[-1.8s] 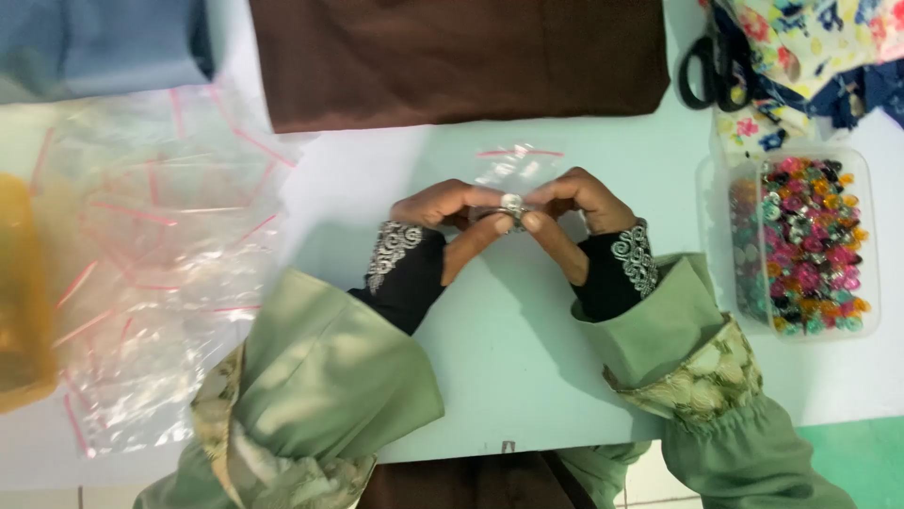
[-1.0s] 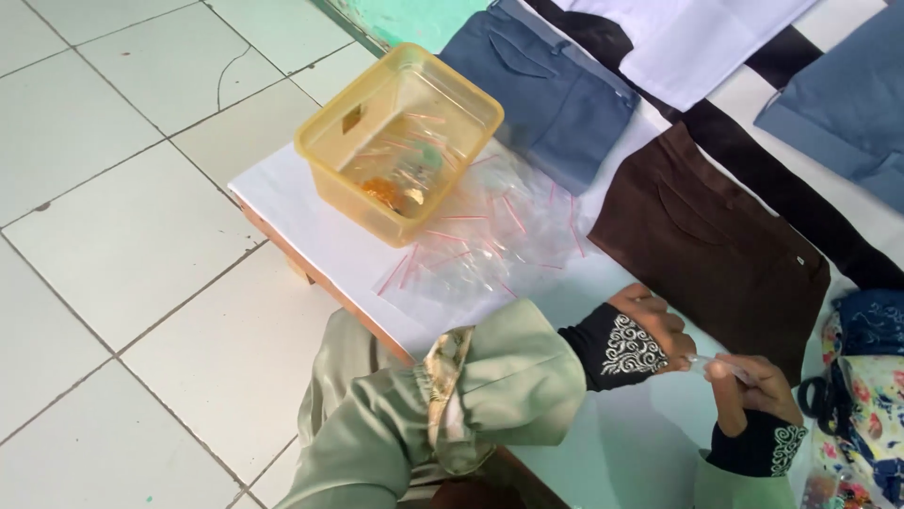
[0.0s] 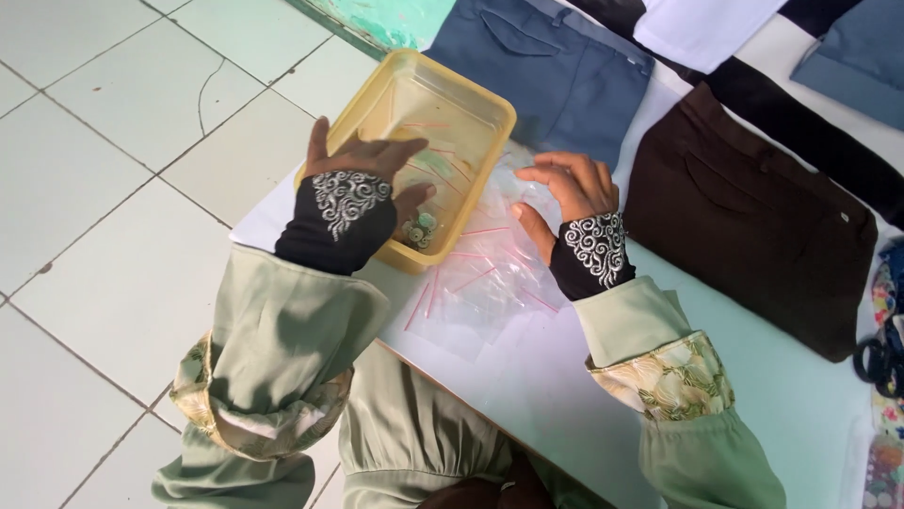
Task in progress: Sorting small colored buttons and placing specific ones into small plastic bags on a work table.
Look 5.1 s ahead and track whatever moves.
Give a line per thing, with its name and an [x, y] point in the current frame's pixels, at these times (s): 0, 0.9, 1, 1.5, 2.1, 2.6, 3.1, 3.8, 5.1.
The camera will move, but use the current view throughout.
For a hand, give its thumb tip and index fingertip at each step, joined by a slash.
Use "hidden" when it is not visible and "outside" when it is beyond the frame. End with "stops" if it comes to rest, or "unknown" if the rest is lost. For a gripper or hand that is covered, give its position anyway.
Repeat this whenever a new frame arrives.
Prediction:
left hand: [428, 190]/[420, 145] outside outside [894, 485]/outside outside outside outside outside outside
right hand: [517, 204]/[521, 175] outside outside outside outside outside outside outside outside

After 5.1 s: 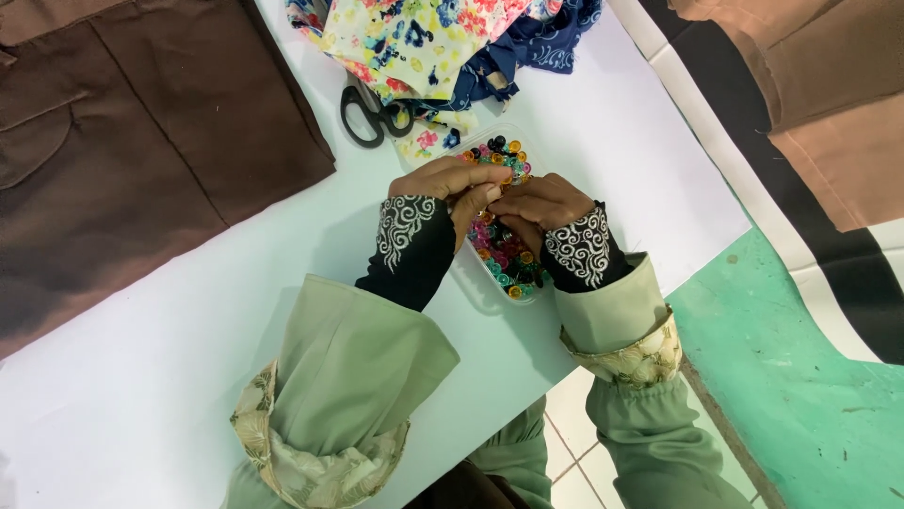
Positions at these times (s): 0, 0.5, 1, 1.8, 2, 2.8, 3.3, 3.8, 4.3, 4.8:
left hand: [493, 176]/[486, 153] [336, 256]/[334, 236] [274, 303]/[276, 280] [358, 315]/[353, 286] [420, 278]/[417, 247] [473, 236]/[474, 220] [485, 238]/[469, 223] [485, 254]/[488, 238] [496, 278]/[485, 253] [492, 268]/[498, 258]
right hand: [489, 210]/[488, 194] [395, 270]/[383, 269] [298, 313]/[283, 311] [496, 233]/[502, 205] [502, 229]/[505, 193] [474, 230]/[477, 205] [478, 234]/[489, 194] [489, 234]/[508, 188] [489, 238]/[499, 219] [483, 247]/[487, 217]

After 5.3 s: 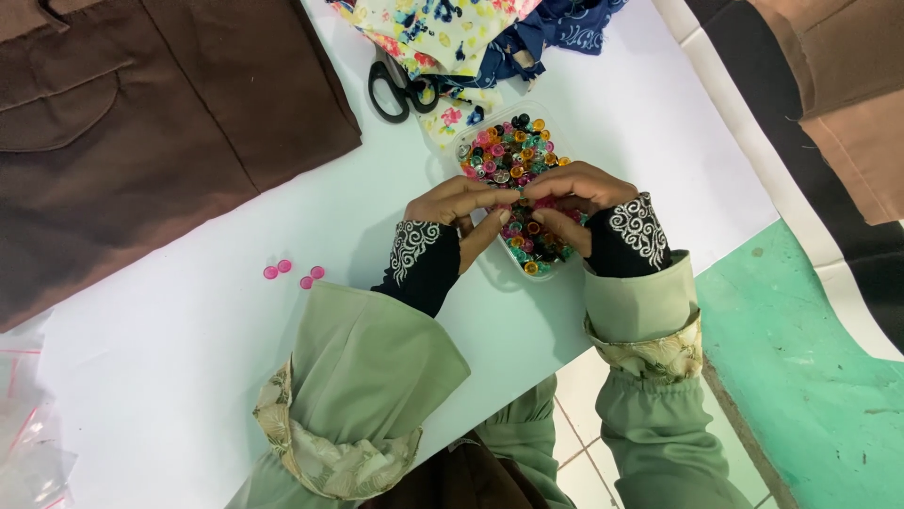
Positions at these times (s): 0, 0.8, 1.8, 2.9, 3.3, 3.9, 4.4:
pink button: hidden [332, 257] [307, 287] stops
pink button: hidden [345, 253] hidden [315, 274] stops
left hand: [507, 213]/[514, 193] [248, 261]/[235, 252] [232, 276]/[232, 245] [572, 215]/[553, 221] [561, 202]/[557, 188] [549, 180]/[552, 155] [300, 281]/[290, 257]
right hand: [532, 214]/[536, 187] [325, 274]/[306, 260] [300, 273]/[279, 267] [559, 195]/[548, 196] [557, 211]/[556, 208] [546, 197]/[549, 182] [382, 288]/[373, 275]

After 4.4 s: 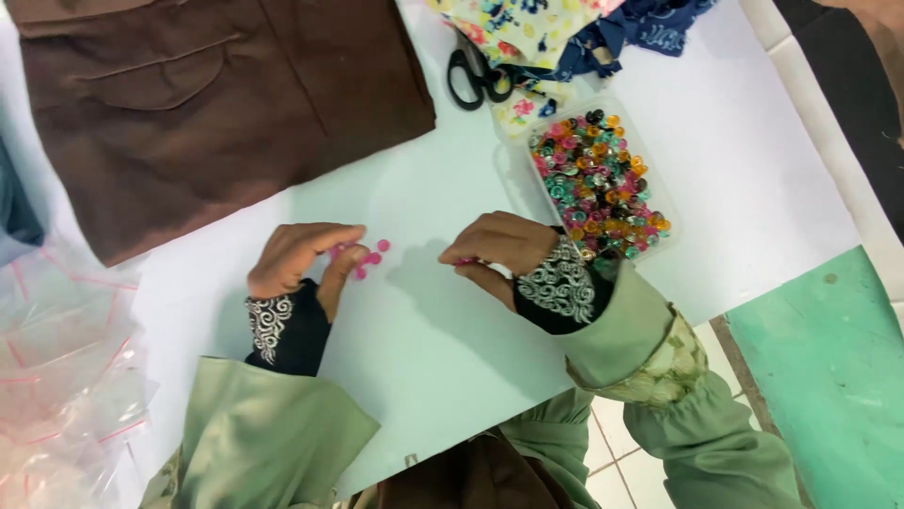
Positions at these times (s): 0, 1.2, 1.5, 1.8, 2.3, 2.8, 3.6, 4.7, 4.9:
pink button: [348, 232] [348, 232] [348, 232] [348, 232] [346, 231] [371, 220] [378, 221] hidden hidden
left hand: [366, 254]/[361, 229] [275, 240]/[271, 220] [268, 238]/[267, 221] [266, 239]/[265, 219] [264, 239]/[265, 221] [267, 238]/[269, 220] [272, 240]/[273, 220] stops
right hand: [444, 268]/[438, 254] [400, 220]/[391, 218] [388, 220]/[376, 212] [377, 245]/[363, 230] [362, 235]/[349, 225] [375, 221]/[372, 215] [379, 224]/[375, 217] [370, 243]/[359, 234] [369, 279]/[362, 278]

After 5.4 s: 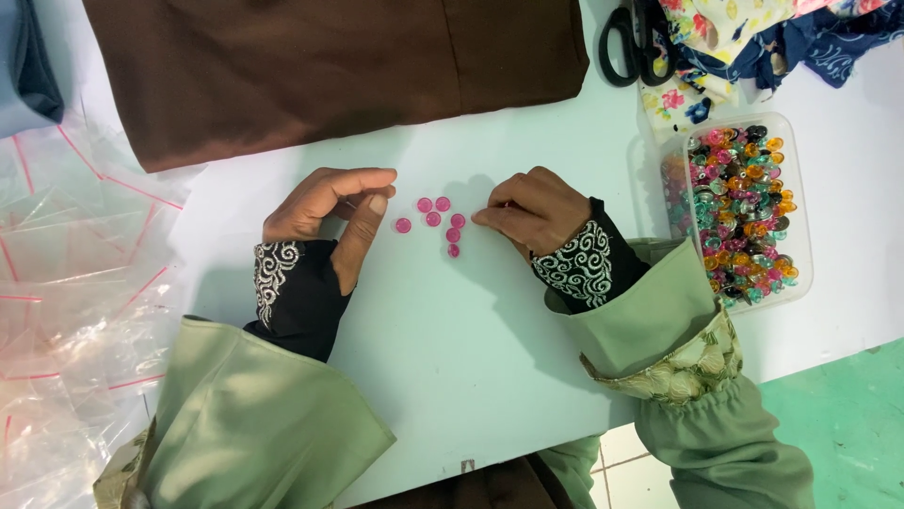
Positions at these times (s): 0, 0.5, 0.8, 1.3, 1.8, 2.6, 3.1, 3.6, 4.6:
pink button: [458, 221] [471, 222] [478, 223] hidden hidden hidden hidden hidden hidden
pink button: [403, 225] [403, 225] [403, 225] [403, 225] [403, 225] hidden hidden hidden [447, 249]
left hand: [386, 196]/[393, 173] [385, 199]/[393, 176] [385, 200]/[393, 176] [386, 198]/[394, 177] [383, 195]/[389, 176] [444, 220]/[460, 189] [379, 181]/[390, 155] [402, 221]/[397, 153] [453, 249]/[460, 230]
right hand: [479, 210]/[484, 213] [447, 246]/[449, 239] [457, 232]/[457, 227] [443, 224]/[439, 216] [447, 219]/[446, 213] [500, 236]/[500, 162] [519, 222]/[513, 164] [507, 213]/[497, 171] [507, 181]/[500, 157]

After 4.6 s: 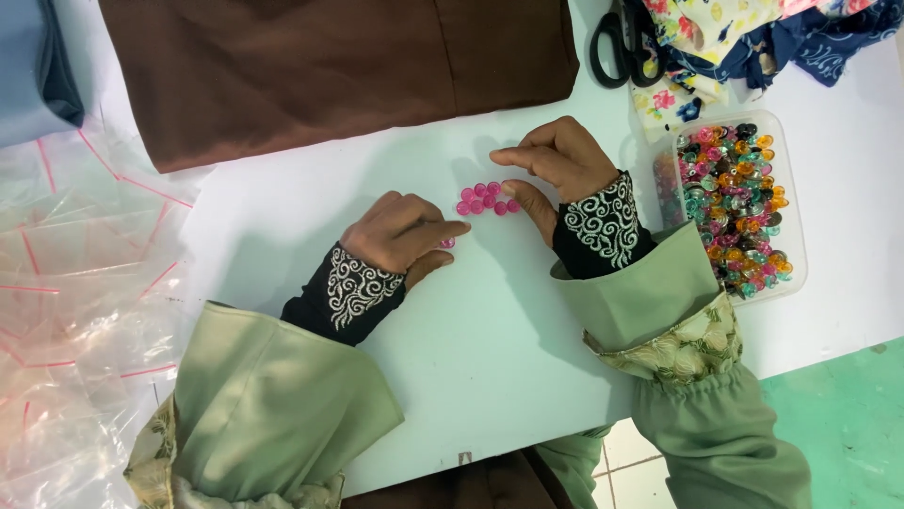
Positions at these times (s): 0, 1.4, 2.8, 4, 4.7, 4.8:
pink button: [446, 242] [402, 238] stops
left hand: [452, 243]/[459, 224] [420, 250]/[419, 236] [414, 239]/[410, 235] stops
right hand: [503, 176]/[496, 153] [458, 241]/[461, 242] [506, 198]/[491, 182] [498, 192]/[492, 187] [481, 185]/[476, 185] [488, 181]/[486, 180]

